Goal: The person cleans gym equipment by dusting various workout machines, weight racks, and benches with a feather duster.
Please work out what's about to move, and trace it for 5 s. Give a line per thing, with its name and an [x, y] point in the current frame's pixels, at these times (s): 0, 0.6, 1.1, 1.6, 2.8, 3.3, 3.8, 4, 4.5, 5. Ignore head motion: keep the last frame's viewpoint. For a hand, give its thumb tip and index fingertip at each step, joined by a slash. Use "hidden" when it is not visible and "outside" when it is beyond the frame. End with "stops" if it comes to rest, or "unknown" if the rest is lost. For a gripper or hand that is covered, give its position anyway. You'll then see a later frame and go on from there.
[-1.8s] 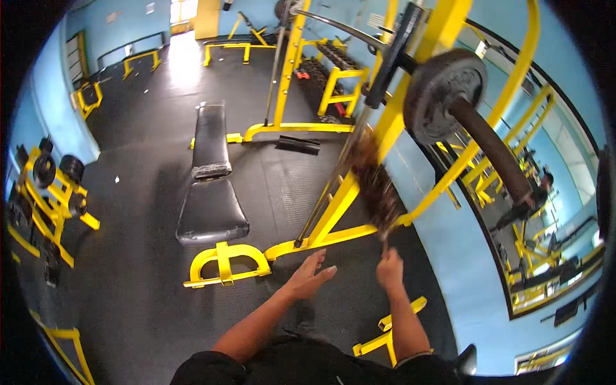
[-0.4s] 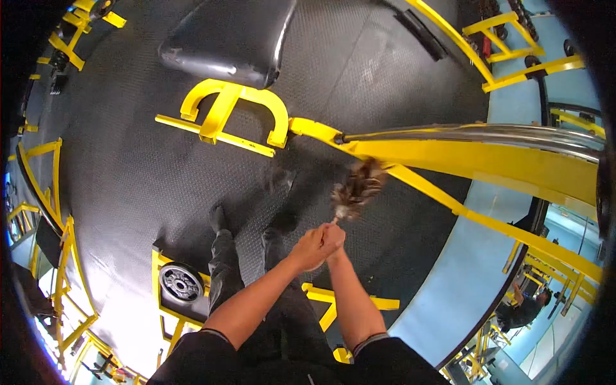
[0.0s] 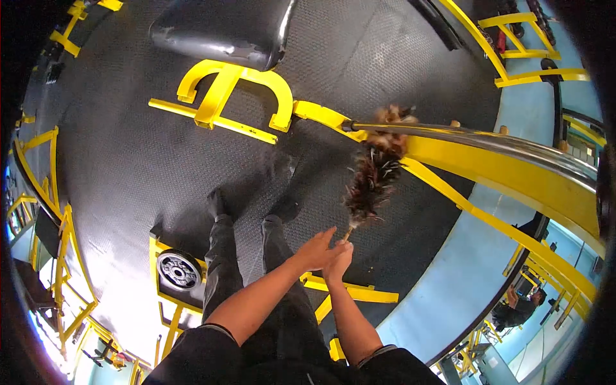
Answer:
brown feather duster: [373, 178] [318, 156] [268, 140] [147, 137] [156, 108] [176, 79] [166, 63] [146, 94] [83, 114] [53, 205]
left hand: [344, 248]/[330, 229] [307, 247]/[289, 224] [222, 237]/[212, 218] [124, 204]/[131, 191] [72, 84]/[86, 71] [85, 72]/[101, 57] [94, 56]/[112, 46] [113, 26]/[132, 16] [129, 5]/[131, 1] [68, 111]/[75, 104]
right hand: [338, 242]/[337, 246] [319, 214]/[320, 216] [272, 216]/[269, 222] [167, 210]/[172, 217] [111, 143]/[114, 147] [131, 91]/[134, 92] [137, 47]/[129, 50] [122, 65]/[125, 59] [67, 92]/[72, 91] [40, 161]/[43, 157]

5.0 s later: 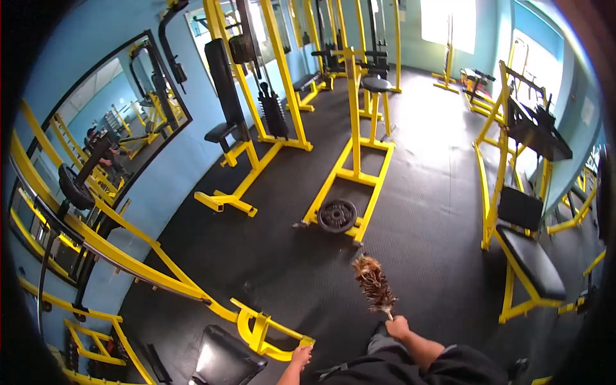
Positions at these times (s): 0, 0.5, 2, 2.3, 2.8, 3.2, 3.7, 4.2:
brown feather duster: [374, 285] [369, 219] [257, 41] [246, 69] [247, 34] [250, 4] outside [195, 14]
left hand: [311, 346]/[311, 348] [339, 279]/[334, 283] [241, 82]/[232, 75] [235, 72]/[222, 66] [237, 59]/[225, 53] [237, 51]/[230, 40] [239, 46]/[236, 36] [224, 43]/[217, 32]
right hand: [388, 323]/[391, 324] [405, 262]/[411, 265] [282, 64]/[280, 59] [274, 81]/[270, 72] [271, 51]/[266, 45] [275, 23]/[276, 20] [251, 8]/[252, 6] [220, 14]/[220, 12]

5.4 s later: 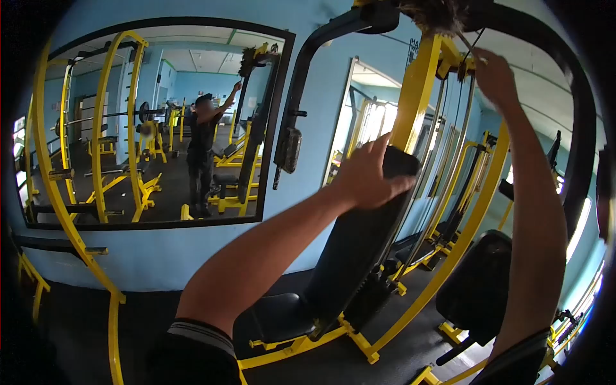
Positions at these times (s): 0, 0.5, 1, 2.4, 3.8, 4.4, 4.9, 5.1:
brown feather duster: [438, 14] hidden hidden outside [281, 119] [274, 154] [257, 190] [256, 201]
left hand: [408, 183]/[384, 134] [326, 112]/[305, 63] unknown

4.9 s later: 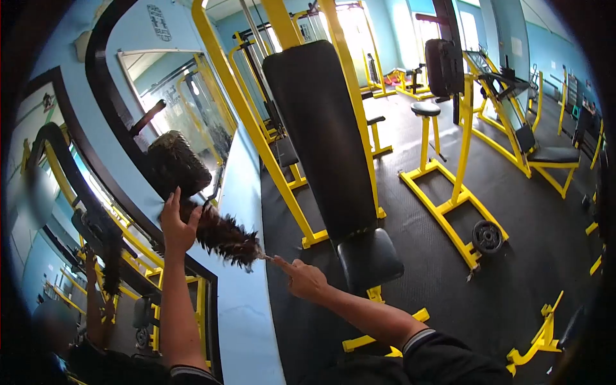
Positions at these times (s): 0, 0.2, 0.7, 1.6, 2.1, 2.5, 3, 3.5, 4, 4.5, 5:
brown feather duster: [223, 236] [234, 246] [244, 236] [339, 288] [369, 306] [383, 296] [396, 291] [409, 281] [404, 329] [401, 311] [391, 336]
left hand: [198, 210]/[178, 189] [207, 222]/[189, 202] [225, 245]/[209, 231] [321, 304]/[317, 301] [349, 318]/[341, 317] [388, 329]/[380, 332] [393, 332]/[384, 337] [391, 346]/[382, 349] [417, 380]/[408, 384] [412, 373]/[403, 378] [405, 358]/[388, 361]
right hand: [293, 278]/[279, 258] [300, 288]/[287, 268] [301, 290]/[291, 275] [384, 322]/[385, 320] [403, 321]/[404, 320] [425, 313]/[421, 309] [442, 294]/[439, 291] [449, 295]/[448, 294] [442, 322]/[440, 323] [427, 311]/[429, 311] [412, 311]/[410, 312]

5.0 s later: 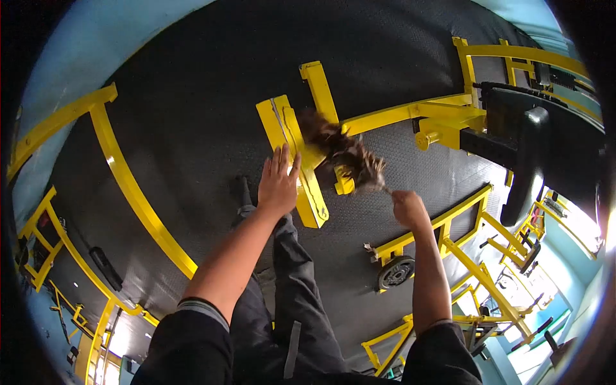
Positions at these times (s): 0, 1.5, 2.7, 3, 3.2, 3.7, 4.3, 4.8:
brown feather duster: [346, 154] [343, 208] [349, 230] [337, 239] [333, 234] [364, 234] [376, 269] [388, 322]
left hand: [297, 187]/[295, 155] [302, 184]/[303, 147] [301, 233]/[301, 216] [306, 238]/[313, 218] [310, 242]/[323, 223] [322, 235]/[329, 218] [329, 262]/[327, 254] [384, 322]/[385, 311]
right hand: [395, 204]/[390, 197] [377, 261]/[374, 257] [398, 296]/[396, 287] [350, 305]/[346, 298] [329, 288]/[326, 283] [359, 270]/[359, 266] [351, 301]/[345, 303] [347, 349]/[337, 350]

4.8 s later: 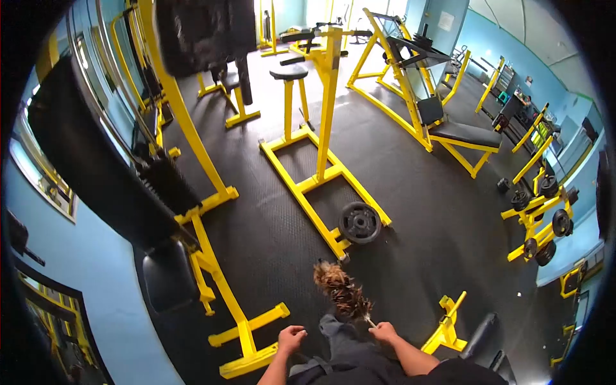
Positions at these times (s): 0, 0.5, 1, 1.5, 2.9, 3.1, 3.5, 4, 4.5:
brown feather duster: [345, 293] [358, 218] [380, 195] [429, 170] [357, 52] [352, 41] [350, 54] [317, 23] [299, 31]
left hand: [306, 333]/[302, 329] [315, 258]/[302, 253] [323, 214]/[313, 211] [409, 187]/[402, 187] [376, 60]/[369, 61] [386, 49]/[380, 47] [372, 56]/[369, 59] [364, 56]/[362, 56] [346, 44]/[345, 43]
right hand: [369, 331]/[375, 335] [383, 273]/[384, 274] [391, 239]/[393, 245] [439, 208]/[439, 213] [388, 69]/[383, 69] [374, 58]/[370, 58] [370, 59]/[369, 61] [327, 37]/[325, 40] [308, 45]/[306, 47]

